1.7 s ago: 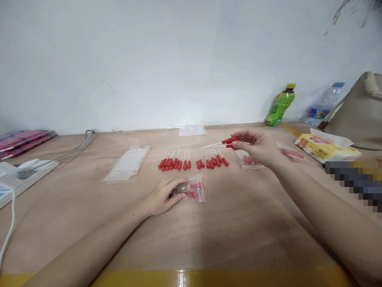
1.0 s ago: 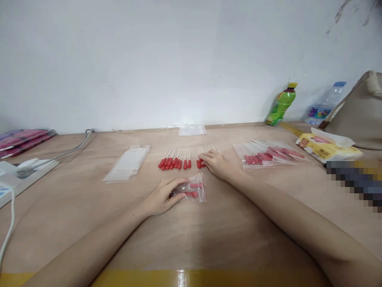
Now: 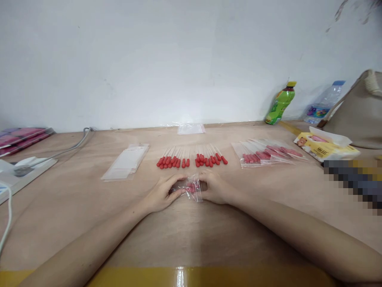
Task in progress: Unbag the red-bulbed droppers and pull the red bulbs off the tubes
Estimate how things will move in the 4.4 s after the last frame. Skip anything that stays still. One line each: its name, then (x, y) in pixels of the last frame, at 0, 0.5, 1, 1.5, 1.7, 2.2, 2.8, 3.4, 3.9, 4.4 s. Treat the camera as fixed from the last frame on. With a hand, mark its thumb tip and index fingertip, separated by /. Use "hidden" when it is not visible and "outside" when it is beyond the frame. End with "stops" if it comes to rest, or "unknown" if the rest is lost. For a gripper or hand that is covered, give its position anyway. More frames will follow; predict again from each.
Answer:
clear zip bag: (186, 188) (186, 187) (187, 190) (182, 197) (181, 198) (176, 198) (170, 184) (126, 162) (118, 168) (118, 168)
clear zip bag: (247, 155) (247, 155) (247, 155) (247, 155) (247, 155) (247, 155) (244, 153) (242, 150) (183, 178) (184, 197)
bunch of red-bulbed droppers: (190, 189) (195, 184) (207, 174) (219, 149) (213, 155) (212, 156) (212, 156) (212, 156) hidden hidden
left hand: (183, 190)/(187, 178) (181, 193)/(186, 178) (177, 203)/(191, 188) (184, 200)/(195, 187) (185, 204)/(197, 188) (176, 181)/(175, 176) (166, 171)/(162, 172) (122, 161)/(120, 158) (146, 150)/(143, 144) (188, 201)/(195, 179)
right hand: (192, 198)/(193, 190) (200, 190)/(195, 185) (209, 167)/(208, 163) (222, 150)/(218, 147) (214, 158)/(209, 156) (238, 147)/(240, 148) (240, 154)/(248, 153) (248, 147)/(250, 147) (208, 172)/(206, 173) (198, 203)/(199, 188)

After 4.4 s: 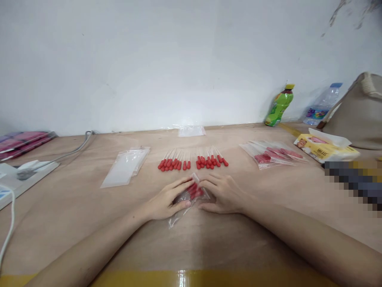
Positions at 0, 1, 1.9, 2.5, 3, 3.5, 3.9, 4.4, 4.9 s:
clear zip bag: (186, 199) (185, 200) (185, 199) (184, 194) (188, 193) (188, 189) (189, 189) (191, 187) (191, 187)
bunch of red-bulbed droppers: hidden hidden hidden hidden (190, 185) (190, 184) (197, 181) (210, 171) (225, 147)
left hand: (189, 203)/(196, 181) (196, 186)/(206, 184) (198, 187)/(199, 189) (187, 178)/(194, 179) (182, 202)/(186, 180) (183, 194)/(187, 180) stops
right hand: (199, 205)/(200, 190) (206, 188)/(207, 189) (204, 190)/(207, 193) (208, 194)/(207, 193) (199, 184)/(197, 185) (197, 195)/(199, 180) (199, 187)/(200, 180) (215, 170)/(214, 165) (229, 151)/(224, 146)

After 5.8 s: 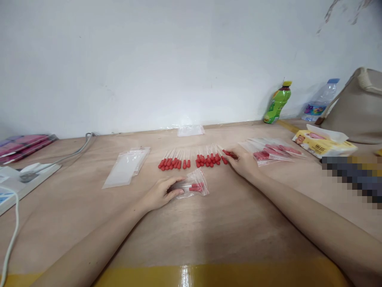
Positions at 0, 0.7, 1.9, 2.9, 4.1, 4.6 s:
clear zip bag: (191, 185) (191, 184) (187, 190) (190, 193) (189, 195) (183, 200)
bunch of red-bulbed droppers: (192, 188) (192, 188) (195, 192) (216, 146) (216, 154) (216, 154)
left hand: (182, 191)/(185, 180) (182, 190)/(185, 179) (183, 200)/(189, 179) (186, 201)/(197, 192) (184, 197)/(191, 183) (182, 190)/(177, 189)
right hand: (227, 155)/(224, 151) (222, 159)/(225, 152) (201, 198)/(202, 192) (220, 148)/(213, 144) (211, 204)/(209, 200) (262, 148)/(270, 147)

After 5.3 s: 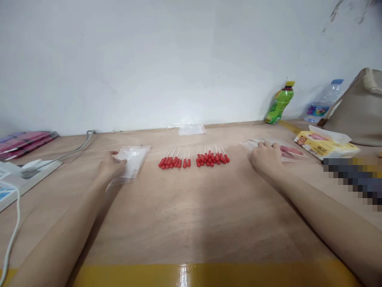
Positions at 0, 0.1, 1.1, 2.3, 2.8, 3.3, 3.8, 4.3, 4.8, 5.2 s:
clear zip bag: (134, 167) (129, 164) (125, 167) stops
clear zip bag: (252, 148) (252, 147) (196, 197) (202, 187) (204, 186) (205, 187) (206, 190) (207, 190) (205, 185) (206, 184)
right hand: (256, 153)/(257, 155) (256, 151)/(257, 153) (210, 187)/(217, 189) (193, 191)/(191, 184) (194, 192)/(191, 184) (194, 190)/(186, 183) (192, 184)/(185, 184) (195, 183)/(190, 185) (214, 197)/(208, 179) (211, 190)/(209, 179)

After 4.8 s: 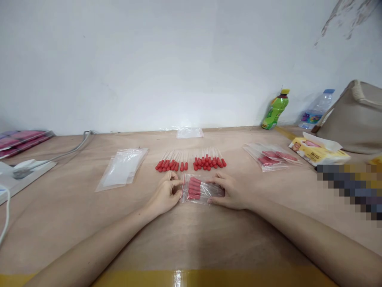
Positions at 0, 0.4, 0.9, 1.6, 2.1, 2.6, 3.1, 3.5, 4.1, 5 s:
bunch of red-bulbed droppers: (198, 183) (197, 182) (194, 184) (176, 173) (172, 157) (176, 159) (177, 160) (177, 160) (177, 160) hidden
bunch of red-bulbed droppers: (198, 194) (197, 191) (195, 192) (196, 188) (196, 188) (196, 188) (196, 188) (195, 190) (192, 185) (183, 155)
left hand: (184, 188)/(191, 187) (192, 193)/(197, 182) (192, 196)/(194, 189) (173, 171)/(172, 170) (170, 158)/(174, 158) (177, 166)/(183, 164) (190, 190)/(193, 180) (192, 193)/(191, 191) (195, 190)/(194, 183) (181, 158)/(183, 159)
right hand: (210, 202)/(205, 183) (207, 194)/(206, 183) stops

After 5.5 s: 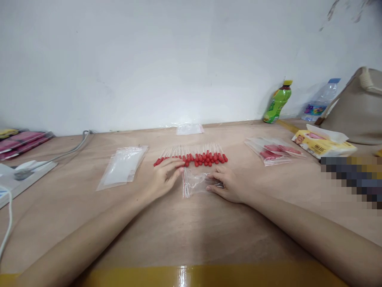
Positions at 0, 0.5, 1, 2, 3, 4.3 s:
clear zip bag: (200, 183) (199, 187) (200, 187) (115, 167) (110, 173) (110, 173)
clear zip bag: (263, 149) (263, 149) (240, 159) (192, 181) (183, 202) (182, 202)
left hand: (183, 169)/(186, 164) (183, 197)/(191, 180) (185, 182)/(181, 172) (128, 153)/(117, 152) (196, 192)/(205, 185) (196, 194)/(201, 194)
right hand: (208, 188)/(206, 180) (212, 201)/(203, 179) (241, 152)/(241, 150) (210, 184)/(209, 181) (204, 191)/(204, 192) (203, 196)/(202, 197)

